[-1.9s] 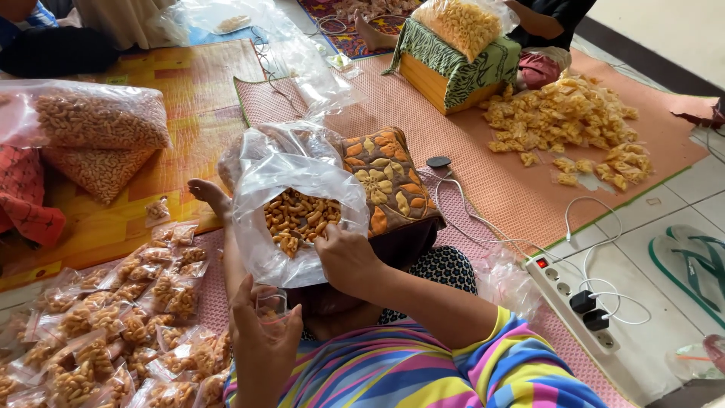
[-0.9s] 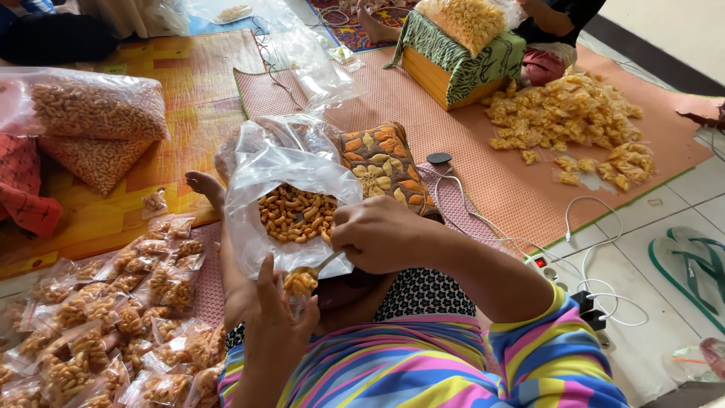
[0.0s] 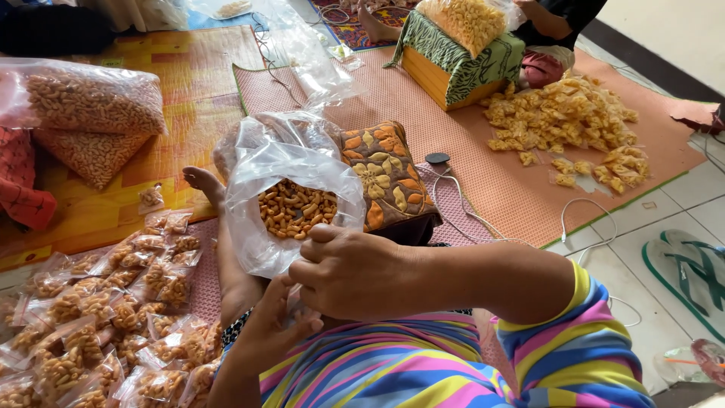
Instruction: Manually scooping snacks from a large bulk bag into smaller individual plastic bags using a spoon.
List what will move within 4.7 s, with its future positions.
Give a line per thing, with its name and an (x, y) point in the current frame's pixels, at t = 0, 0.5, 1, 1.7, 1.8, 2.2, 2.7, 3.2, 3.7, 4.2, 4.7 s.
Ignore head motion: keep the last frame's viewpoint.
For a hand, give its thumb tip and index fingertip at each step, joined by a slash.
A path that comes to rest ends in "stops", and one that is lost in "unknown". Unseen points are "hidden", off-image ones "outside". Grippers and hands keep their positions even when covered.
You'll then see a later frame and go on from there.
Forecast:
metal spoon: (310, 281) (302, 294) (313, 217) (306, 236) (307, 237) (318, 261) (325, 281) (328, 264) (304, 225) (309, 226) (314, 241)
small clear zip bag: (297, 306) (302, 306) (268, 316) (276, 311) (278, 311) (293, 334) (307, 341) (309, 320) (312, 255) (309, 256) (314, 268)
left hand: (317, 324)/(309, 277) (323, 325)/(324, 284) (295, 331)/(283, 298) (293, 327)/(288, 289) (294, 328)/(288, 295) (291, 332)/(311, 310) (295, 332)/(329, 321) (292, 300)/(332, 293) (265, 235)/(324, 234) (266, 242)/(319, 226) (301, 259)/(327, 236)
right hand: (315, 295)/(315, 290) (329, 286)/(334, 280) (335, 225)/(340, 222) (337, 251)/(333, 242) (342, 250)/(339, 243) (362, 246)/(352, 244) (359, 249)/(350, 256) (353, 241)/(350, 246) (341, 215)/(350, 210) (343, 211)/(356, 210) (335, 208)/(356, 227)

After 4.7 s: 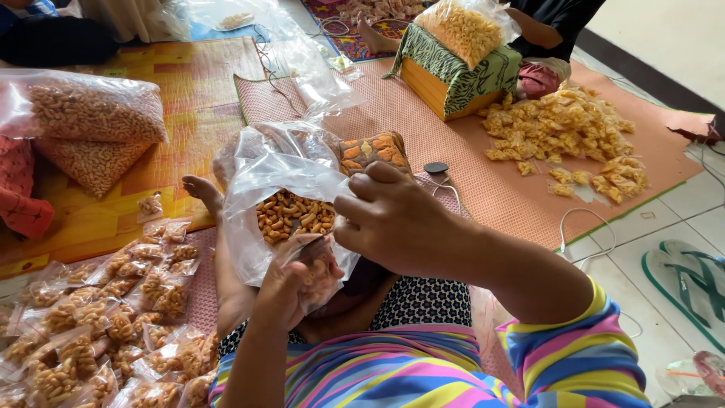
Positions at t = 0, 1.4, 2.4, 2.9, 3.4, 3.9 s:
metal spoon: (316, 245) (360, 233) (353, 258) (350, 261) (348, 265) (339, 274)
small clear zip bag: (315, 272) (327, 290) (330, 296) (332, 298) (337, 301) (336, 302)
left hand: (302, 263)/(327, 241) (311, 288)/(315, 282) (318, 297)/(317, 296) (322, 298)/(321, 295) (336, 303)/(335, 289) (331, 300)/(334, 293)
right hand: (337, 212)/(357, 231) (357, 275)/(357, 269) (351, 285)/(352, 278) (346, 288)/(351, 282) (344, 289)/(351, 285) (341, 293)/(346, 285)

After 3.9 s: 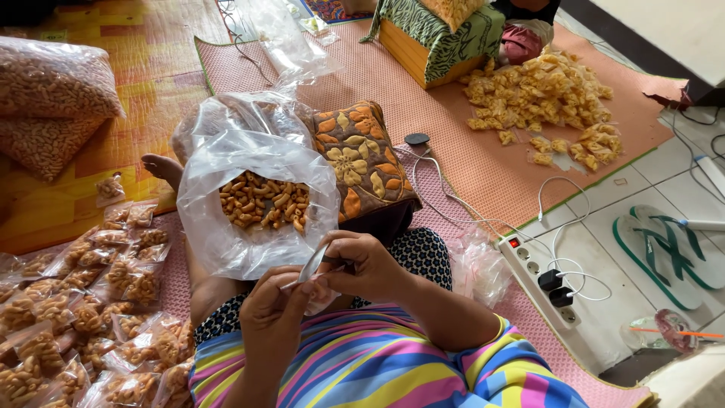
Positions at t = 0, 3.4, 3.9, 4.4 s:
metal spoon: (318, 261) (563, 210) (426, 142) (391, 148)
stack of empty clear zip bags: hidden (522, 224) (376, 156) (357, 172)
right hand: (321, 281)/(326, 273) (533, 227)/(540, 237) (410, 157)/(412, 155) (386, 177)/(383, 175)

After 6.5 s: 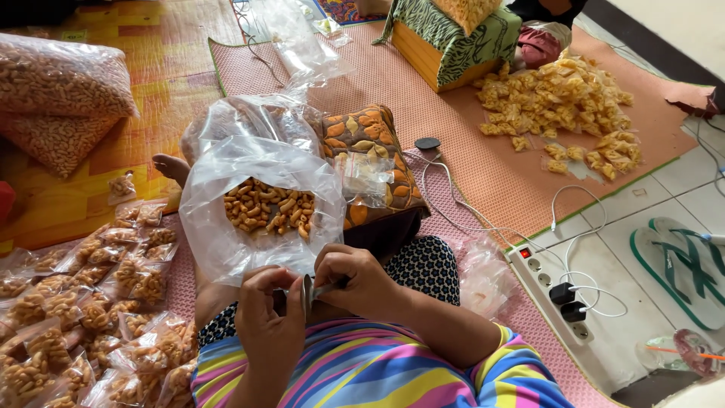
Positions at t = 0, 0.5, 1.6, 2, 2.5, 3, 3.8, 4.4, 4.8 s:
metal spoon: (310, 292) (315, 277) hidden hidden hidden hidden (304, 219) stops
small clear zip bag: (299, 297) (311, 284) (231, 313) (235, 311) (242, 309) (250, 300) (272, 274) (297, 254) (287, 242)
left hand: (303, 285)/(284, 273) (307, 296)/(312, 280) (255, 320)/(248, 325) (272, 318)/(259, 321) (280, 315)/(263, 327) (285, 310)/(274, 310) (289, 278)/(245, 235) (309, 252)/(267, 200) (296, 239)/(263, 197)
right hand: (318, 294)/(322, 288) (324, 271)/(330, 265) (297, 214)/(296, 206) (275, 198)/(280, 190) (295, 210)/(299, 204) (303, 227)/(305, 225) (348, 214)/(340, 213) (320, 219)/(323, 221) (311, 196)/(314, 198)

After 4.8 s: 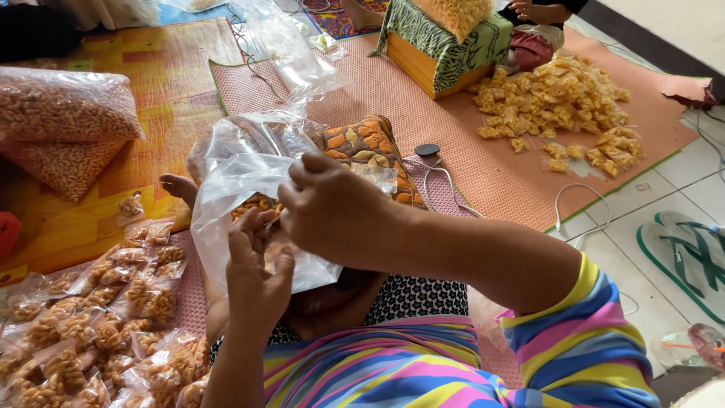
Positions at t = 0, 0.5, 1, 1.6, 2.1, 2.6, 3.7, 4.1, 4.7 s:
metal spoon: (295, 235) (292, 238) (296, 246) (298, 233) (335, 242) (340, 238) (301, 222) (301, 228) (300, 237)
small clear zip bag: (283, 255) (293, 271) (299, 285) (286, 273) (290, 281) (280, 287) (237, 316) (234, 327) (256, 305)
left hand: (292, 251)/(259, 212) (274, 261)/(277, 243) (287, 273)/(295, 232) (295, 277)/(278, 240) (286, 285)/(279, 281) (291, 302)/(278, 299) (232, 338)/(213, 332) (243, 339)/(210, 322) (279, 304)/(235, 266)
right hand: (304, 209)/(308, 211) (318, 226)/(330, 217) (322, 236)/(328, 228) (332, 224)/(332, 222) (319, 275)/(320, 270) (316, 296)/(307, 288) (331, 226)/(331, 224) (308, 248)/(311, 248) (334, 229)/(326, 231)

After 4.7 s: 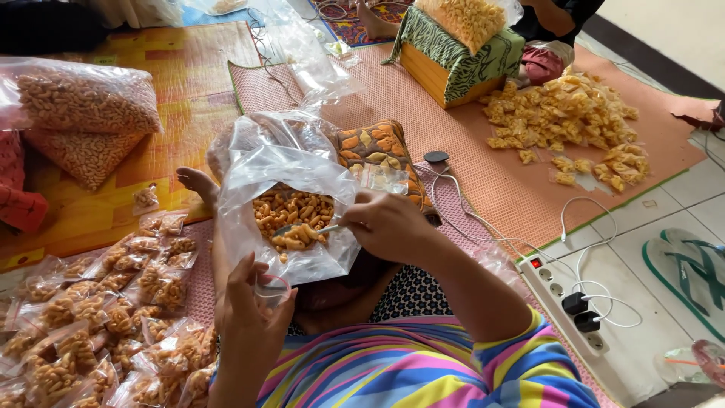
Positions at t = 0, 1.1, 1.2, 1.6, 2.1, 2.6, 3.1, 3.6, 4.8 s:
metal spoon: (315, 231) (295, 197) (298, 204) (300, 237) (301, 256) (301, 246) (307, 258) hidden (311, 233)
small clear zip bag: (271, 295) (290, 222) (301, 233) (294, 266) (299, 288) (292, 270) (290, 267) (263, 277) (259, 305)
left hand: (292, 296)/(252, 256) (294, 230)/(266, 200) (287, 230)/(282, 216) (275, 264)/(286, 239) (264, 292)/(293, 258) (301, 282)/(287, 225) (313, 290)/(277, 225) (286, 295)/(239, 241) (285, 304)/(232, 255)
right hand: (348, 224)/(340, 226) (322, 190)/(332, 200) (326, 184)/(340, 196) (334, 213)/(339, 210) (319, 239)/(331, 236) (334, 216)/(344, 219) (325, 262)/(334, 249) (320, 254)/(318, 246) (342, 246)/(335, 228)

